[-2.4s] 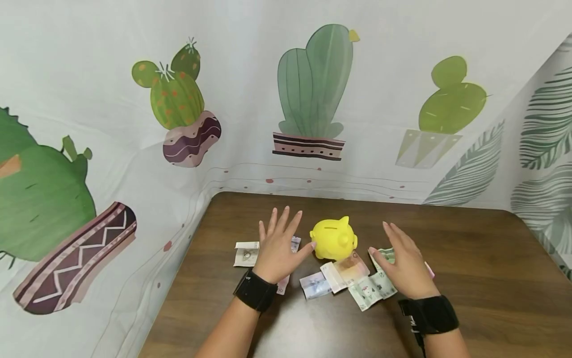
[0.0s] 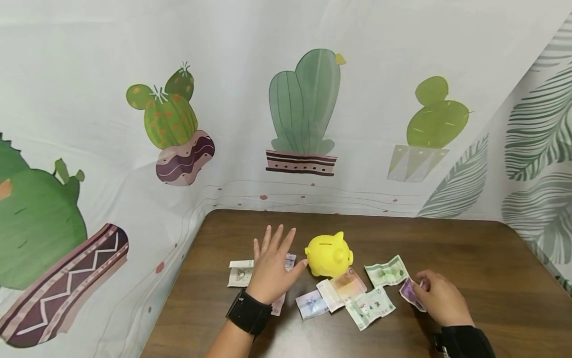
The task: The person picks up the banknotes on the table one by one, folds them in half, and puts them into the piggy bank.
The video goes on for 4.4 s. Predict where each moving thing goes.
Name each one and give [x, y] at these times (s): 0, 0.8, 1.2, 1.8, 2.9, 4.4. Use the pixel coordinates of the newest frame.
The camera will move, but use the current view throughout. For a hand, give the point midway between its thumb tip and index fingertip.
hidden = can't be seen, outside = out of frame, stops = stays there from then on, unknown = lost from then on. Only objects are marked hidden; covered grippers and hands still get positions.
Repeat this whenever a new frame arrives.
purple banknote: [413, 293] [414, 294] [413, 292] [418, 279] [406, 261] [345, 278]
right hand: [411, 281] [416, 282] [419, 280] [427, 267] [419, 254] [361, 257]

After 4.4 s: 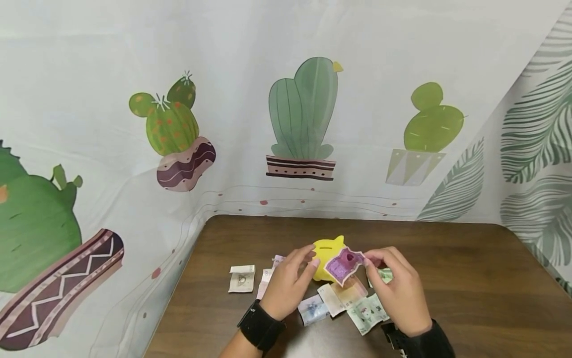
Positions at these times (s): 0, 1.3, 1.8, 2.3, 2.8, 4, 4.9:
purple banknote: [344, 266] [330, 270] [332, 270] [334, 275] stops
left hand: [313, 252] [320, 266] [321, 264] [323, 268] stops
right hand: [361, 260] [340, 271] [340, 262] [340, 261] [335, 266] [332, 274] [332, 274]

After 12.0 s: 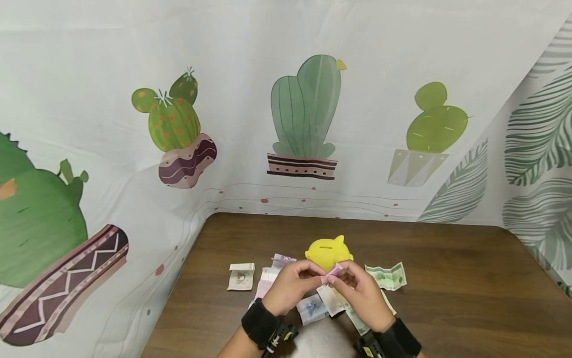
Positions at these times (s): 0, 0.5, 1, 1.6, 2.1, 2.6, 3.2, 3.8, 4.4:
purple banknote: [332, 272] [333, 270] [340, 246] [335, 241] [335, 242] [332, 242] [331, 243] hidden hidden
left hand: [324, 278] [321, 274] [316, 263] [321, 265] [325, 270] [326, 271] [326, 275] stops
right hand: [326, 276] [329, 270] [332, 250] [327, 243] [327, 244] [324, 244] [325, 245] [324, 249] [323, 254]

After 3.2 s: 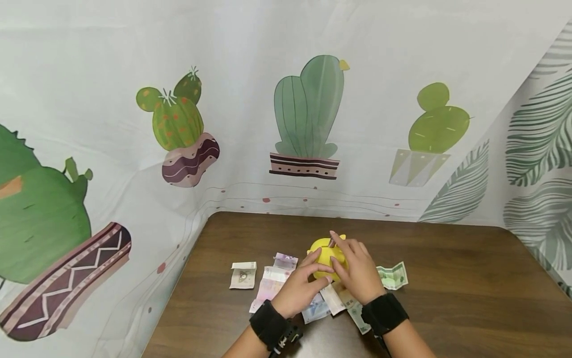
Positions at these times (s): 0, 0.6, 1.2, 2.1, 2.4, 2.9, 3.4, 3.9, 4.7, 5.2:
left hand: [328, 274] [328, 274] [327, 275] [328, 275] [328, 274] [327, 272] [326, 271] [325, 268] [313, 251] [311, 249]
right hand: [327, 244] [326, 248] [325, 253] [327, 256] [326, 254] [327, 252] [338, 252] [366, 250] [389, 254] [394, 259]

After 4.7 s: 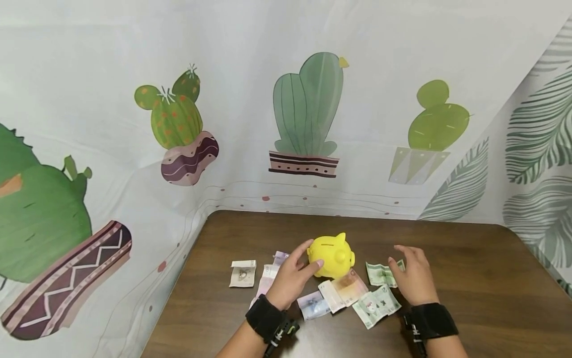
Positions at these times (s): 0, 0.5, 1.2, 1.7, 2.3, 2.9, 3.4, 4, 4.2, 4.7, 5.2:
green banknote: [382, 273] [382, 273] [385, 271] [389, 258] [386, 257] [378, 266] [364, 276] [362, 277] [359, 280] [351, 284] [348, 283]
left hand: [313, 249] [311, 248] [314, 252] [315, 253] [327, 267] [331, 272] [337, 274] [340, 287] [339, 282] [336, 276] [333, 272]
right hand: [389, 252] [394, 258] [393, 258] [398, 248] [391, 246] [380, 250] [367, 256] [359, 261] [355, 263] [345, 269] [337, 274]

